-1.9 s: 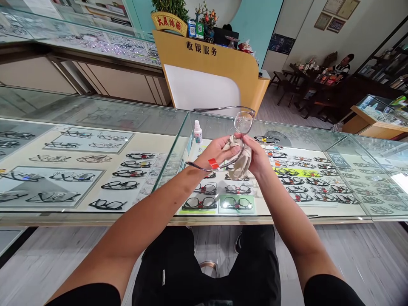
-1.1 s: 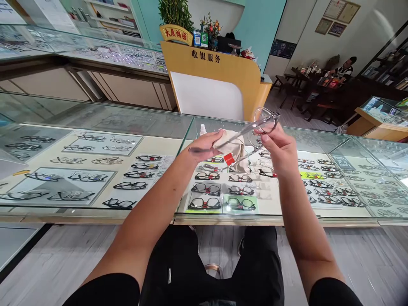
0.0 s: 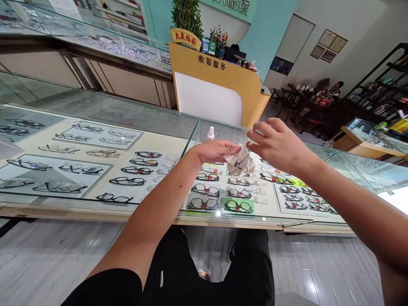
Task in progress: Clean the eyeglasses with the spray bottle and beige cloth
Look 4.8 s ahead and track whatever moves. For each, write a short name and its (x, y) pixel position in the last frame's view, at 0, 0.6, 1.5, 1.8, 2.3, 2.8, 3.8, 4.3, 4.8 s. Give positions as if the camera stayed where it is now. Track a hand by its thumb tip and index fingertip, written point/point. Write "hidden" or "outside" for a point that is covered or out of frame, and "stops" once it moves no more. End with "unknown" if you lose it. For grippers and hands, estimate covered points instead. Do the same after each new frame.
clear-framed eyeglasses: (245, 155) (246, 128) (245, 140) (245, 137) stops
beige cleaning cloth: (239, 161) (241, 142) (241, 151) stops
left hand: (243, 147)/(241, 156) (243, 132)/(242, 140) (250, 151)/(247, 149) (249, 144)/(246, 147) (249, 151)/(248, 147) (246, 142)/(246, 149) (251, 148)/(249, 147) (249, 141)/(248, 148) (250, 142)/(248, 146)
right hand: (253, 150)/(248, 152) (251, 132)/(246, 135) (247, 140)/(242, 140) (247, 140)/(242, 140) (249, 139)/(243, 140) (255, 136)/(247, 139) (251, 138)/(245, 140) stops

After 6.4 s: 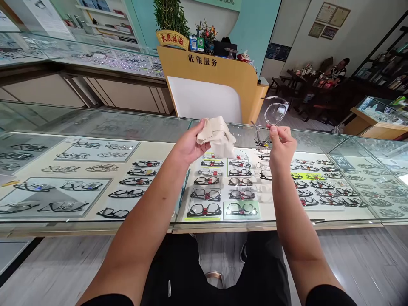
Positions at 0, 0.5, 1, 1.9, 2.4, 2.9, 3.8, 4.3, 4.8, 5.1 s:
clear-framed eyeglasses: (270, 123) (235, 128) (222, 160) (224, 146) (224, 149) (225, 150) (234, 144) (255, 131) (259, 131) (252, 134)
beige cleaning cloth: (217, 136) (216, 152) (214, 169) (226, 155) (226, 149) (227, 150) (225, 146) (227, 149) (229, 157) (229, 157)
right hand: (271, 126)/(265, 127) (241, 144)/(233, 143) (229, 160)/(215, 159) (231, 148)/(229, 149) (228, 152)/(226, 155) (231, 150)/(229, 153) (237, 144)/(234, 149) (257, 129)/(255, 132) (262, 127)/(255, 130) (257, 129)/(248, 134)

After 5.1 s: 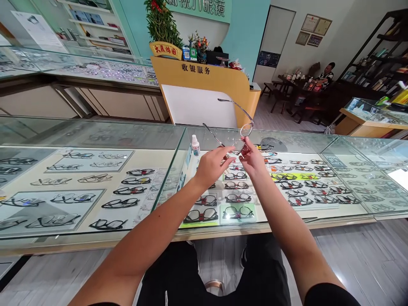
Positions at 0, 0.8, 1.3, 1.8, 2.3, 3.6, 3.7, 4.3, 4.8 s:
clear-framed eyeglasses: (244, 139) (238, 147) (233, 145) hidden hidden hidden hidden hidden (245, 127)
left hand: (236, 159)/(235, 150) (227, 153)/(220, 146) (205, 140)/(207, 136) unknown
right hand: (247, 133)/(240, 138) (267, 128)/(256, 124) (267, 131)/(253, 134) unknown

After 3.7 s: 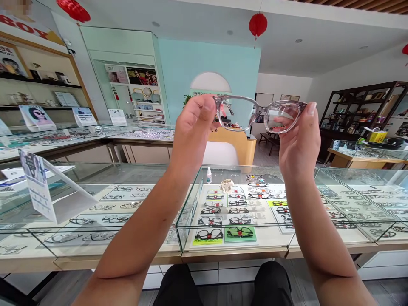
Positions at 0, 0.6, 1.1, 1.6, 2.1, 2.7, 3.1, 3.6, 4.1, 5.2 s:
clear-framed eyeglasses: (258, 115) (246, 130) (234, 156) (229, 169) (228, 170) (228, 171) (228, 172) (228, 173) (228, 180) (243, 184)
left hand: (211, 97)/(218, 104) (208, 117)/(218, 120) (217, 152)/(219, 154) (216, 165)/(219, 168) (216, 165)/(219, 172) (216, 166)/(221, 171) (217, 168)/(219, 170) (219, 167)/(220, 171) (223, 170)/(224, 173) (241, 184)/(238, 185)
right hand: (311, 110)/(287, 107) (283, 128)/(271, 122) (250, 151)/(246, 154) (242, 162)/(239, 166) (240, 165)/(236, 170) (239, 166)/(235, 171) (239, 166)/(234, 172) (239, 166)/(234, 172) (230, 178)/(231, 182) (266, 162)/(266, 171)

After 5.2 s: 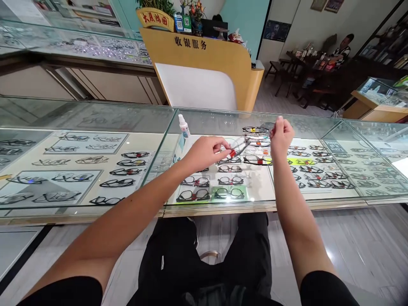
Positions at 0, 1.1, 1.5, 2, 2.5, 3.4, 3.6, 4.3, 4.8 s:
clear-framed eyeglasses: (236, 150) (262, 168) (262, 172) (262, 172) (262, 172) hidden hidden hidden hidden
black-framed eyeglasses: (258, 143) (258, 143) (258, 143) (265, 144) (264, 145) (209, 122) (211, 124) (209, 126) (213, 130)
left hand: (231, 152)/(228, 153) (262, 169)/(262, 169) (264, 164)/(264, 163) (261, 158)/(260, 159) (265, 144)/(259, 145) (206, 123)/(206, 125) (207, 124)/(207, 127) (204, 126)/(205, 130) (208, 130)/(208, 134)
right hand: (284, 115)/(277, 130) (317, 123)/(299, 133) (311, 121)/(300, 135) (306, 121)/(299, 132) (304, 126)/(306, 127) (207, 129)/(212, 135) (212, 128)/(216, 135) (229, 119)/(232, 114) (241, 114)/(245, 108)

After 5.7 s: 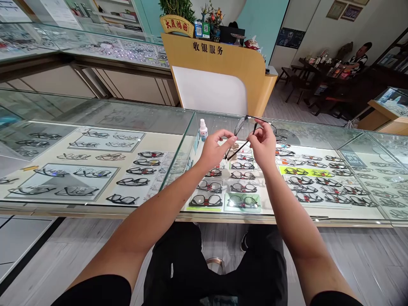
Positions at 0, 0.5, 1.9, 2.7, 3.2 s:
black-framed eyeglasses: (238, 136) (227, 128) (241, 132) (250, 124) (237, 132)
small white spray bottle: (203, 130) (203, 130) (203, 130) (205, 127) (210, 135)
left hand: (236, 137)/(235, 139) (228, 127)/(226, 130) (233, 133)/(233, 131) (215, 129)/(210, 127) (201, 107)/(211, 139)
right hand: (249, 136)/(253, 121) (254, 134)/(261, 122) (235, 140)/(233, 134) (245, 134)/(239, 131) (238, 137)/(229, 140)

